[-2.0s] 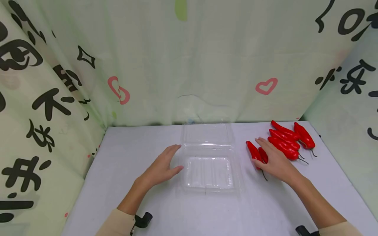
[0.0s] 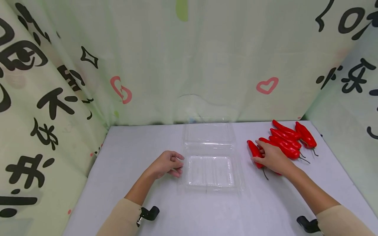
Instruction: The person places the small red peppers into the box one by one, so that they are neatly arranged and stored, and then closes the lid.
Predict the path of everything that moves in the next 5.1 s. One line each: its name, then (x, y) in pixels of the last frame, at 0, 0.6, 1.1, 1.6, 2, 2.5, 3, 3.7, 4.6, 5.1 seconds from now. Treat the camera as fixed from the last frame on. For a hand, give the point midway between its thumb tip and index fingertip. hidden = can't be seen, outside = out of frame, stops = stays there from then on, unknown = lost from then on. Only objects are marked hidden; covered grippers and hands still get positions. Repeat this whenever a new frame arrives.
small red pepper: (255, 154) (254, 153) (253, 153) (253, 153) (253, 152) (257, 144) (253, 140) (238, 144) (221, 150) (210, 153)
right hand: (257, 151) (255, 154) (254, 155) (256, 154) (256, 153) (261, 147) (258, 143) (244, 146) (228, 151) (218, 153)

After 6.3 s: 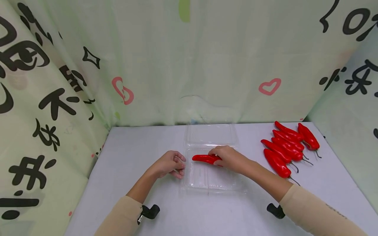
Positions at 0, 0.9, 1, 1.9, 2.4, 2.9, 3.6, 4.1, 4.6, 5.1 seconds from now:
right hand: (216, 159) (216, 160) (217, 160) (217, 158) (216, 158) (217, 158) (230, 152) (248, 150) (265, 157) (274, 161)

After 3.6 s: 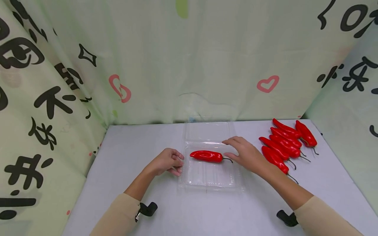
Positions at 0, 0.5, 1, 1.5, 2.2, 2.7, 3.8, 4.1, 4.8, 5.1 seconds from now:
small red pepper: (276, 159) (276, 159) (276, 159) (276, 159) (272, 159) (271, 160) (271, 159) (271, 159) (269, 155) (266, 151)
right hand: (228, 149) (246, 147) (263, 154) (272, 158) (273, 162) (273, 163) (273, 163) (274, 163) (272, 157) (270, 154)

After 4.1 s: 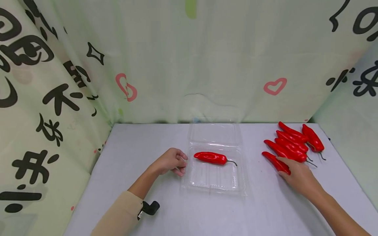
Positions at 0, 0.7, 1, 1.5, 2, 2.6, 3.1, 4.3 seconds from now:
small red pepper: (277, 163) (275, 159) (272, 154) (260, 149) (246, 148) (229, 150) (219, 153) (211, 165)
right hand: (279, 167) (277, 161) (275, 157) (265, 152) (251, 150) (235, 151) (225, 153) (218, 165)

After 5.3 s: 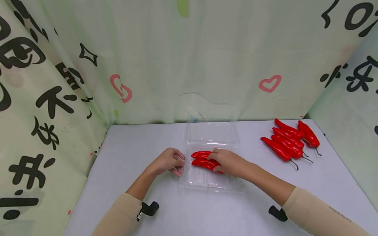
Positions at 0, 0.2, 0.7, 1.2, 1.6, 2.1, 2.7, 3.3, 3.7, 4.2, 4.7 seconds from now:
right hand: (216, 165) (216, 164) (216, 165) (217, 164) (217, 163) (219, 162) (234, 153) (255, 151) (270, 149) (276, 149) (275, 150)

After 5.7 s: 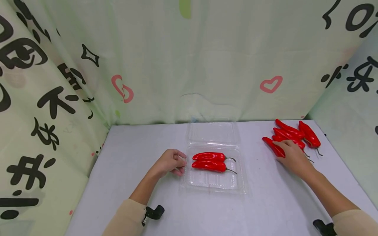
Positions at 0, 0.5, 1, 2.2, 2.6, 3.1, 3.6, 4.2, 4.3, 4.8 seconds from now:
small red pepper: (276, 148) (275, 148) (275, 148) (268, 143) (258, 144) (245, 143) (230, 146) (215, 153) (213, 157) (211, 164)
right hand: (278, 152) (278, 152) (279, 151) (274, 147) (266, 147) (252, 146) (237, 148) (224, 154) (222, 157) (221, 163)

